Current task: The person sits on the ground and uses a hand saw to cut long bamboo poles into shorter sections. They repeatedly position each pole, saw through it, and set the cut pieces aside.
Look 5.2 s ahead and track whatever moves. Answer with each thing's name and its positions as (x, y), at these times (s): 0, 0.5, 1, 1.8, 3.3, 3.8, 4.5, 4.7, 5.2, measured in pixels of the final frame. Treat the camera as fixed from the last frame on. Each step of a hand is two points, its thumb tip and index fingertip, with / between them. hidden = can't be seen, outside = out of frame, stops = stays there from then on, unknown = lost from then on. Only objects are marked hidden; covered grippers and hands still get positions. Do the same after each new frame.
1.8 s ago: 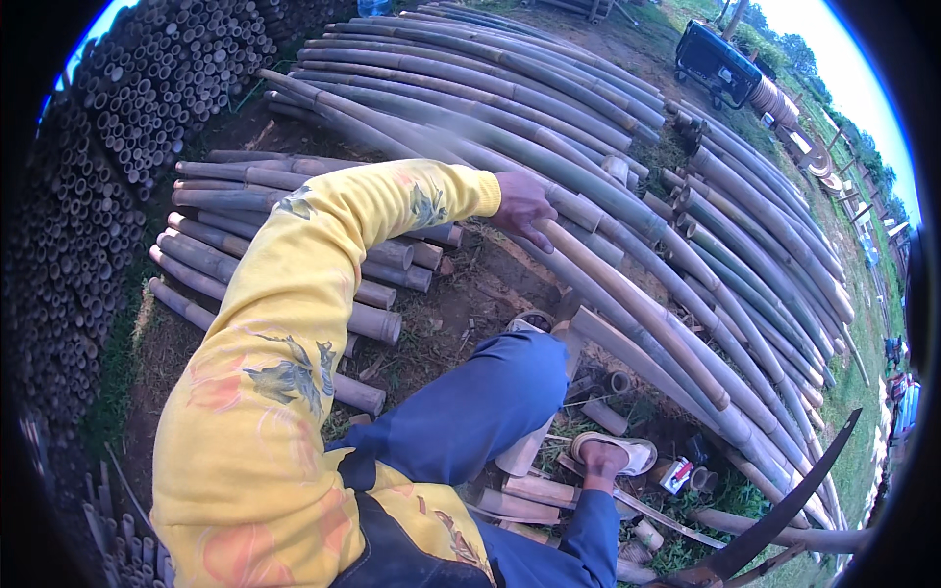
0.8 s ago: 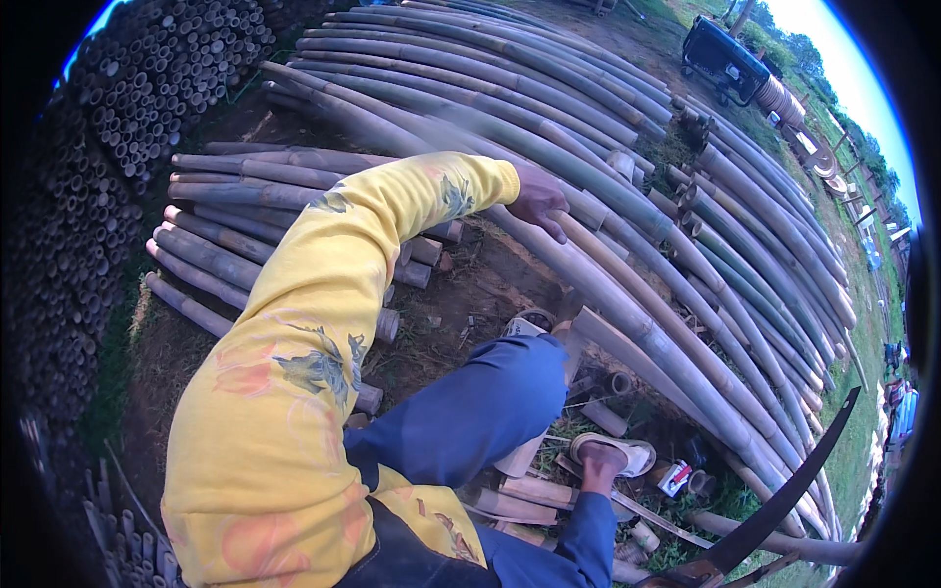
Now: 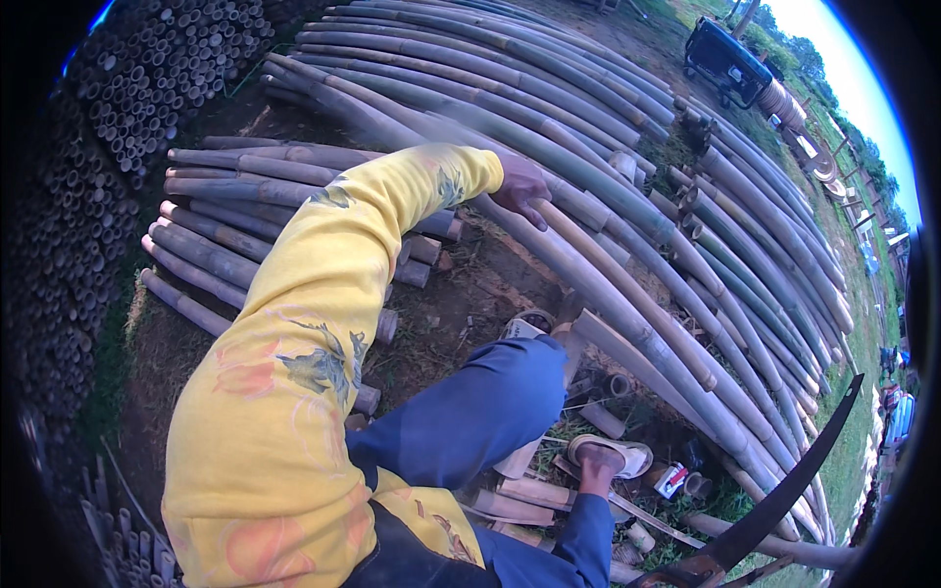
hand saw: (770, 509) (760, 504) (767, 506) (690, 437) (643, 449) (638, 453) (691, 390) stops
thin split bamboo strip: (556, 220) (552, 209) (562, 206) (585, 244) (594, 267) (592, 267) (600, 271) (591, 285) (429, 270)
left hand: (541, 232)/(532, 201) (543, 221)/(526, 193) (546, 218)/(524, 188) (544, 233)/(544, 207) (537, 264)/(561, 230) (536, 263)/(559, 231) (545, 268)/(565, 235) (538, 269)/(554, 239) (446, 326)/(459, 310)
right hand: (586, 463)/(592, 454) (580, 460)/(584, 449) (582, 463)/(588, 457) (621, 519)/(628, 522) (593, 507)/(602, 503) (592, 509)/(610, 498) (644, 446)/(645, 451) stops

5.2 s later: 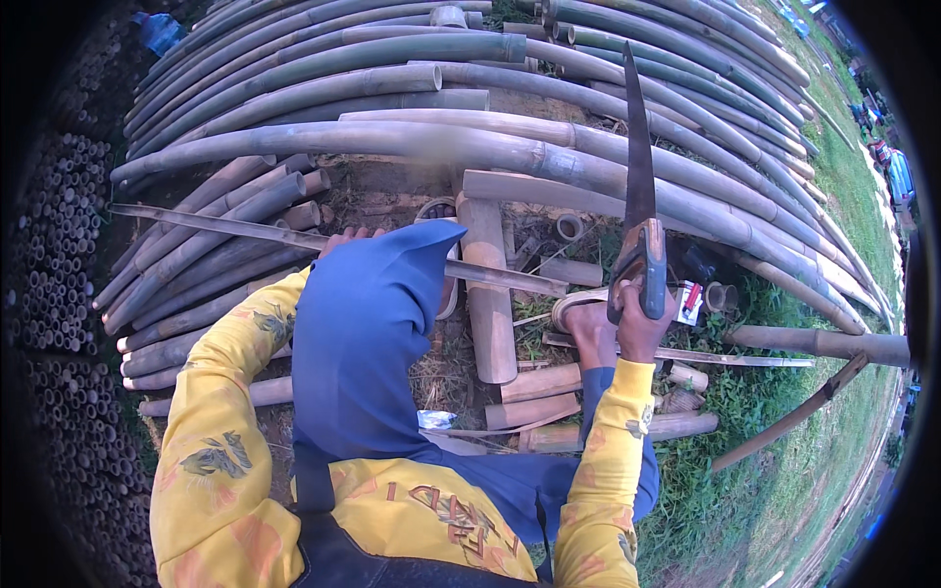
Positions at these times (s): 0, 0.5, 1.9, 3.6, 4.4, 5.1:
hand saw: (641, 191) (635, 191) (597, 189) (586, 200) (593, 202) (577, 240)
thin split bamboo strip: (294, 238) (332, 245) stops
long thick gray bamboo pole: (470, 146) (507, 154) (517, 139) (520, 132) stops
left hand: (362, 271)/(363, 249) (435, 157)/(449, 126) (390, 139)/(403, 103) (428, 135)/(413, 103) stops
right hand: (623, 281)/(630, 285) (616, 283)/(622, 289) (579, 289)/(586, 292) (547, 309)/(554, 309) (554, 307)/(560, 312) (540, 340)/(548, 344)

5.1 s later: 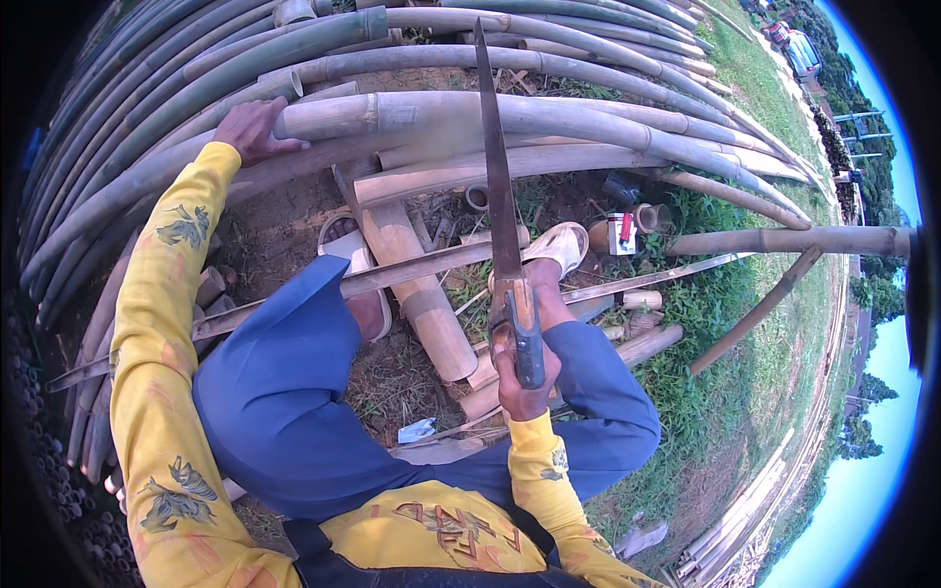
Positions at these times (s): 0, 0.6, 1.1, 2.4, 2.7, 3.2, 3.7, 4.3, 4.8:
hand saw: (501, 220) (500, 177) (494, 170) (508, 147) (502, 259) (503, 260) (503, 225) (507, 137) (503, 138)
right hand: (495, 336)/(505, 338) (489, 296)/(495, 287) (489, 289)/(498, 285) (501, 272)/(510, 271) (500, 381)/(508, 358) (494, 383)/(501, 368) (498, 336)/(505, 325) (500, 256)/(509, 257) (494, 245)/(505, 252)

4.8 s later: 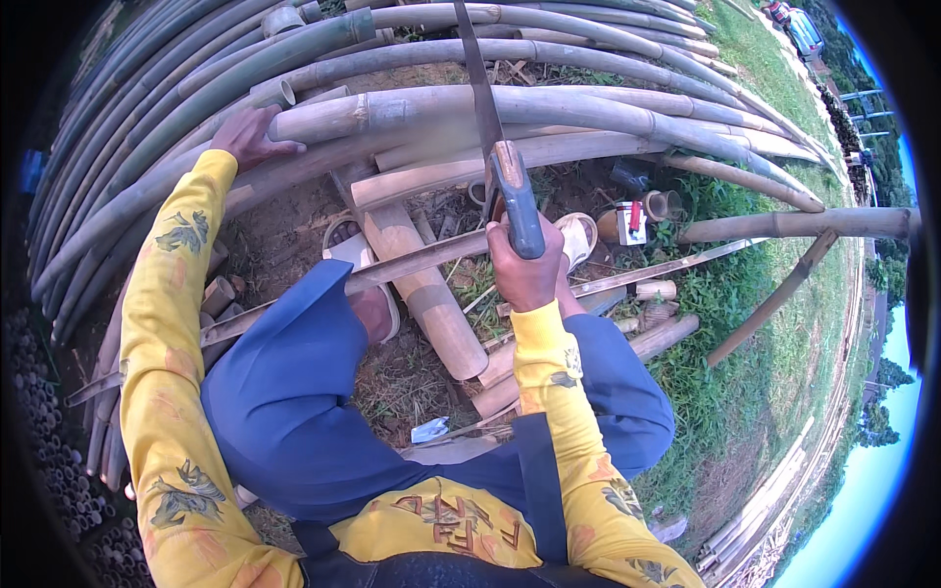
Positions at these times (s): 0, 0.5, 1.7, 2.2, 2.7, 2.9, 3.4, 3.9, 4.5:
hand saw: (490, 129) (490, 174) (481, 124) (489, 135) (490, 126) (484, 180) (494, 192) (500, 184) (508, 197)
left hand: (296, 148)/(272, 115) (295, 147)/(271, 122) (287, 165)/(273, 116) (278, 166)/(272, 125) (294, 145)/(276, 108) (290, 148)/(270, 113) (293, 150)/(273, 116) (293, 150)/(272, 115) (293, 161)/(269, 125)
right hand: (489, 240)/(501, 246) (501, 300)/(510, 299) (477, 232)/(488, 234) (498, 237)/(505, 230) (490, 225)/(499, 225) (489, 300)/(500, 288) (494, 313)/(506, 303) (510, 304)/(522, 298) (517, 319)/(530, 303)

